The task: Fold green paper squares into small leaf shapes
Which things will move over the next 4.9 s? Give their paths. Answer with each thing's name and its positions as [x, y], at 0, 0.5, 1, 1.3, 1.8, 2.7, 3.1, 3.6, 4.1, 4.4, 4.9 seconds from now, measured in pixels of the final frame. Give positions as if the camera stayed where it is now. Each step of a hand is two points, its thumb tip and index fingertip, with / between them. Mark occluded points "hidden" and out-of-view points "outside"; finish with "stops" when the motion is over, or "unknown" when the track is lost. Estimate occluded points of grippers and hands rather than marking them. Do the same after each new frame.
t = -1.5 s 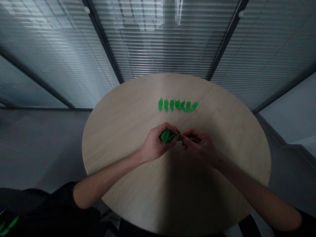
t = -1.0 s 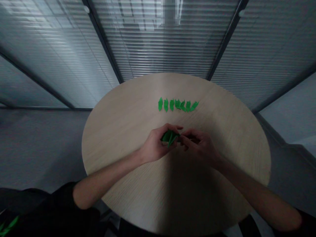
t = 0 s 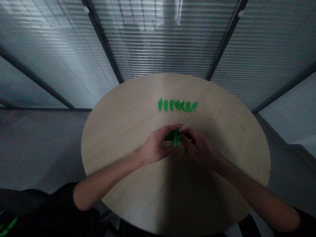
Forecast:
green folded paper: [175, 137] [176, 138] [177, 138] [179, 139] [180, 139] [180, 139] [180, 137] [177, 133] [178, 136] [179, 138] [182, 138]
left hand: [174, 145]/[182, 127] [174, 146]/[184, 128] [177, 147]/[186, 127] [177, 149]/[188, 129] [177, 148]/[188, 127] [179, 148]/[188, 127] [180, 148]/[185, 125] [172, 133]/[174, 130] [178, 135]/[177, 135] [178, 137]/[175, 134] [179, 140]/[174, 126]
right hand: [178, 136]/[178, 139] [178, 137]/[177, 140] [179, 137]/[176, 137] [181, 137]/[178, 139] [181, 136]/[177, 137] [181, 137]/[179, 139] [181, 136]/[178, 136] [183, 132]/[180, 142] [180, 139]/[180, 133] [178, 138]/[181, 136] [182, 136]/[183, 135]

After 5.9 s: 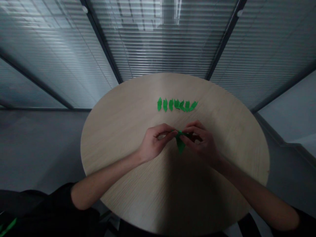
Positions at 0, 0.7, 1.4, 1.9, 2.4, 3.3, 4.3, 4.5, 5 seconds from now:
green folded paper: [180, 140] [181, 141] [180, 140] [181, 140] [180, 133] [181, 133] [181, 131] [180, 132] [179, 132]
left hand: [178, 133]/[178, 135] [177, 134]/[176, 137] [177, 133]/[176, 137] [178, 133]/[175, 138] [175, 127]/[172, 128] [178, 140]/[182, 134] [175, 134]/[177, 127] [174, 136]/[176, 130] [174, 139]/[177, 137]
right hand: [180, 136]/[181, 136] [181, 136]/[181, 139] [180, 136]/[181, 139] [181, 136]/[181, 139] [184, 129]/[180, 127] [184, 131]/[186, 129] [181, 138]/[181, 131] [182, 139]/[181, 132] [182, 137]/[182, 135]

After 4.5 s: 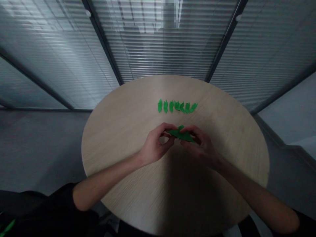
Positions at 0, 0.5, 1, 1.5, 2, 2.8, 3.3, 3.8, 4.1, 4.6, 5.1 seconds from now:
left hand: [174, 137]/[176, 131] [174, 141]/[177, 138] [178, 139]/[177, 138] [177, 140]/[177, 140] [177, 140]/[179, 138] [179, 137]/[176, 135] [178, 135]/[173, 134] [180, 137]/[175, 136] [181, 138]/[174, 136] [180, 137]/[172, 136] [178, 136]/[175, 135]
right hand: [182, 141]/[181, 134] [182, 138]/[182, 136] [183, 139]/[181, 136] [182, 138]/[180, 133] [183, 138]/[181, 136] [185, 135]/[183, 134] [184, 137]/[180, 135] [186, 134]/[185, 134] [183, 137]/[184, 137] [185, 136]/[187, 137] [185, 136]/[186, 136]

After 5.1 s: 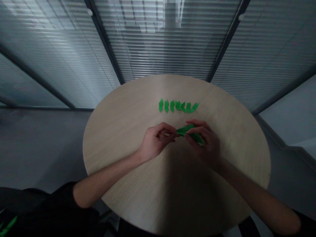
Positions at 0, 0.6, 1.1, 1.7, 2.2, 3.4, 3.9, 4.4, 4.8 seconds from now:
left hand: [179, 135]/[175, 134] [181, 138]/[176, 136] [182, 140]/[176, 136] [182, 137]/[175, 134] [180, 137]/[176, 135] [179, 139]/[174, 137] [183, 140]/[180, 136] [182, 137]/[182, 140] [184, 142]/[186, 139]

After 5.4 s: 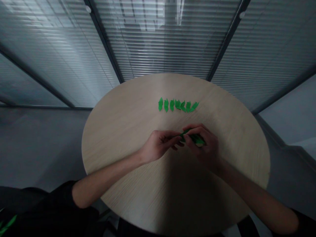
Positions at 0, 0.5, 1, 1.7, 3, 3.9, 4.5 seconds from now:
green folded paper: [191, 137] [191, 138] [192, 138] [190, 138] [190, 137] [189, 137] [183, 136]
left hand: [183, 139]/[186, 141] [183, 140]/[186, 140] [184, 140]/[185, 142] [184, 141]/[184, 142] [183, 137]/[186, 140] [182, 136]/[183, 142] [178, 133]/[176, 135]
right hand: [186, 136]/[186, 137] [186, 135]/[187, 137] [186, 136]/[187, 137] [184, 136]/[184, 137] [187, 134]/[186, 137] [185, 135]/[185, 135] [178, 146]/[182, 128]

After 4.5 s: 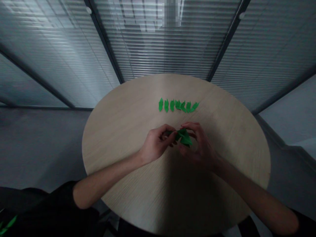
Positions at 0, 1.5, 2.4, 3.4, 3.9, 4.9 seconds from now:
green folded paper: [184, 136] [181, 137] [182, 137] [178, 131] [175, 138] [171, 136]
left hand: [178, 133]/[176, 135] [178, 137]/[180, 138] [178, 139]/[178, 141] [176, 134]/[172, 139] [179, 142]/[182, 137] [178, 139]/[176, 135]
right hand: [179, 146]/[183, 128] [186, 133]/[181, 130] [185, 133]/[180, 130] [182, 138]/[182, 133] [181, 138]/[185, 138] [182, 138]/[185, 137]

